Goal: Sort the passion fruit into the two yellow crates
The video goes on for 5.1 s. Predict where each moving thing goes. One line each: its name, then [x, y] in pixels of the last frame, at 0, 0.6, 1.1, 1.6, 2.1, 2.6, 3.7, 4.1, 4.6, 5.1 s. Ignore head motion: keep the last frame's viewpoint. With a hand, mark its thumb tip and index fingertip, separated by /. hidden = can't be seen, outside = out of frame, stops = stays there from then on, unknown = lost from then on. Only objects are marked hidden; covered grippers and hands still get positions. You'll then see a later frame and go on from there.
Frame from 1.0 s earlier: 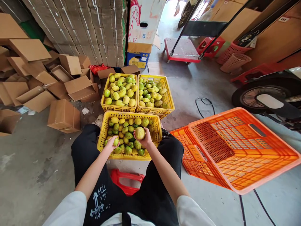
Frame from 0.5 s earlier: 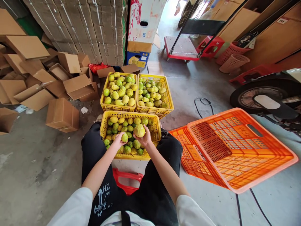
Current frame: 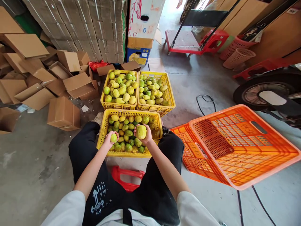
small yellow-green passion fruit: [113, 138] [123, 131] [118, 133] [118, 133] [120, 133] [114, 136] [111, 137] [122, 132] [121, 136] [116, 133]
large mottled yellow passion fruit: [141, 132] [140, 129] [140, 129] [139, 127] [139, 129] [140, 128] [139, 130] [138, 127] [139, 129] [137, 126]
left hand: [115, 132]/[115, 132] [123, 125]/[122, 127] [117, 127]/[119, 129] [120, 126]/[118, 127] [120, 126]/[121, 128] [116, 130]/[114, 130] [112, 132]/[111, 132] [120, 128]/[121, 128] [125, 130]/[122, 131] [114, 129]/[116, 129]

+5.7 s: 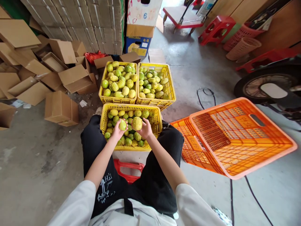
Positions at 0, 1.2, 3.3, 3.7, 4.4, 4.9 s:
small yellow-green passion fruit: [122, 125] [118, 123] [118, 132] [119, 135] hidden hidden
large mottled yellow passion fruit: [137, 124] [138, 123] [148, 144] stops
left hand: [122, 119]/[124, 120] [116, 119]/[118, 119] [119, 125]/[118, 127] [121, 128]/[119, 130] [141, 107]/[141, 105] [123, 139]/[124, 140]
right hand: [142, 118]/[138, 119] [141, 119]/[138, 118] [128, 141]/[127, 139] [131, 143]/[130, 144] [129, 145]/[131, 146] [130, 145]/[129, 147]

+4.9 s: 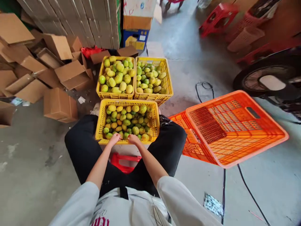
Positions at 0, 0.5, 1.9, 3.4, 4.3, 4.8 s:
smooth yellow passion fruit: hidden hidden hidden [124, 109] [125, 104] [127, 94]
large green passion fruit with a pale patch: hidden hidden [143, 107] [142, 105] [144, 107] [143, 99]
left hand: [120, 133]/[122, 134] [122, 139]/[123, 139] [123, 131]/[121, 127] [123, 101]/[128, 108] [127, 96]/[130, 97] [123, 89]/[131, 89]
right hand: [128, 139]/[127, 140] [134, 132]/[137, 127] [143, 114]/[140, 105] [141, 111]/[139, 102] [144, 97]/[142, 99] [145, 92]/[141, 93]

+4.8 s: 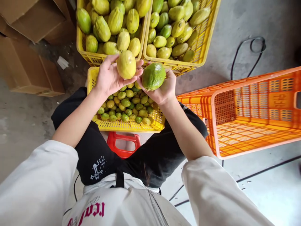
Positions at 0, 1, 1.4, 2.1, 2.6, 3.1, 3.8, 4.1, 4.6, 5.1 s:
smooth yellow passion fruit: [127, 65] [121, 70] [126, 77] [127, 74] [127, 68] [118, 67] [120, 65] [117, 66] [124, 67] [121, 70]
large green passion fruit with a pale patch: [153, 76] [159, 72] [154, 81] [152, 78] [156, 73] [157, 75] [157, 74] [157, 74] [149, 69] [154, 70]
left hand: [117, 53]/[134, 54] [116, 53]/[129, 58] [123, 55]/[135, 64] [126, 60]/[136, 64] [118, 58]/[132, 55] [112, 50]/[126, 50] [111, 45]/[126, 52] [109, 46]/[124, 51] [116, 53]/[130, 52] [116, 49]/[124, 58]
right hand: [160, 61]/[152, 62] [167, 61]/[154, 62] [160, 64]/[151, 67] [159, 64]/[148, 64] [165, 63]/[156, 61] [167, 57]/[158, 60] unknown

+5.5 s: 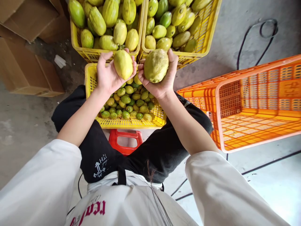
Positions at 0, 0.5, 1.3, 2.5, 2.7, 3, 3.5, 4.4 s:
smooth yellow passion fruit: [123, 64] [118, 64] [120, 67] [121, 71] [122, 73] [123, 68] [121, 69] [123, 65]
large green passion fruit with a pale patch: [156, 65] [158, 68] [159, 70] [154, 71] [152, 74] [152, 60] [158, 65] [155, 63]
left hand: [113, 46]/[125, 46] [115, 47]/[123, 46] [118, 44]/[126, 52] [120, 53]/[129, 55] [123, 55]/[129, 60] [116, 57]/[127, 54] [118, 51]/[125, 55] [116, 49]/[128, 44]
right hand: [169, 51]/[157, 50] [167, 57]/[161, 50] [168, 50]/[158, 52] [165, 50]/[157, 53] [164, 49]/[154, 54] [164, 50]/[155, 43] [165, 56]/[156, 50] [169, 44]/[153, 46]

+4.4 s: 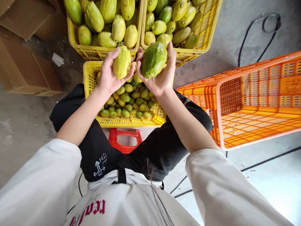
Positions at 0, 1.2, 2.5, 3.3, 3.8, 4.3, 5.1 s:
smooth yellow passion fruit: [122, 62] [124, 64] [121, 55] [120, 59] [119, 61] [122, 56] [124, 57]
large green passion fruit with a pale patch: [154, 60] [153, 59] [153, 55] [150, 60] [153, 62] [153, 51] [151, 57]
left hand: [114, 46]/[126, 40] [119, 45]/[132, 40] [110, 47]/[123, 39] [109, 47]/[127, 43] [110, 40]/[126, 43] [113, 44]/[126, 34] [117, 46]/[130, 38]
right hand: [169, 40]/[152, 42] [166, 45]/[157, 44] [165, 49]/[155, 39] [161, 50]/[152, 44] [167, 41]/[154, 43] [165, 42]/[156, 41] [163, 50]/[155, 43]

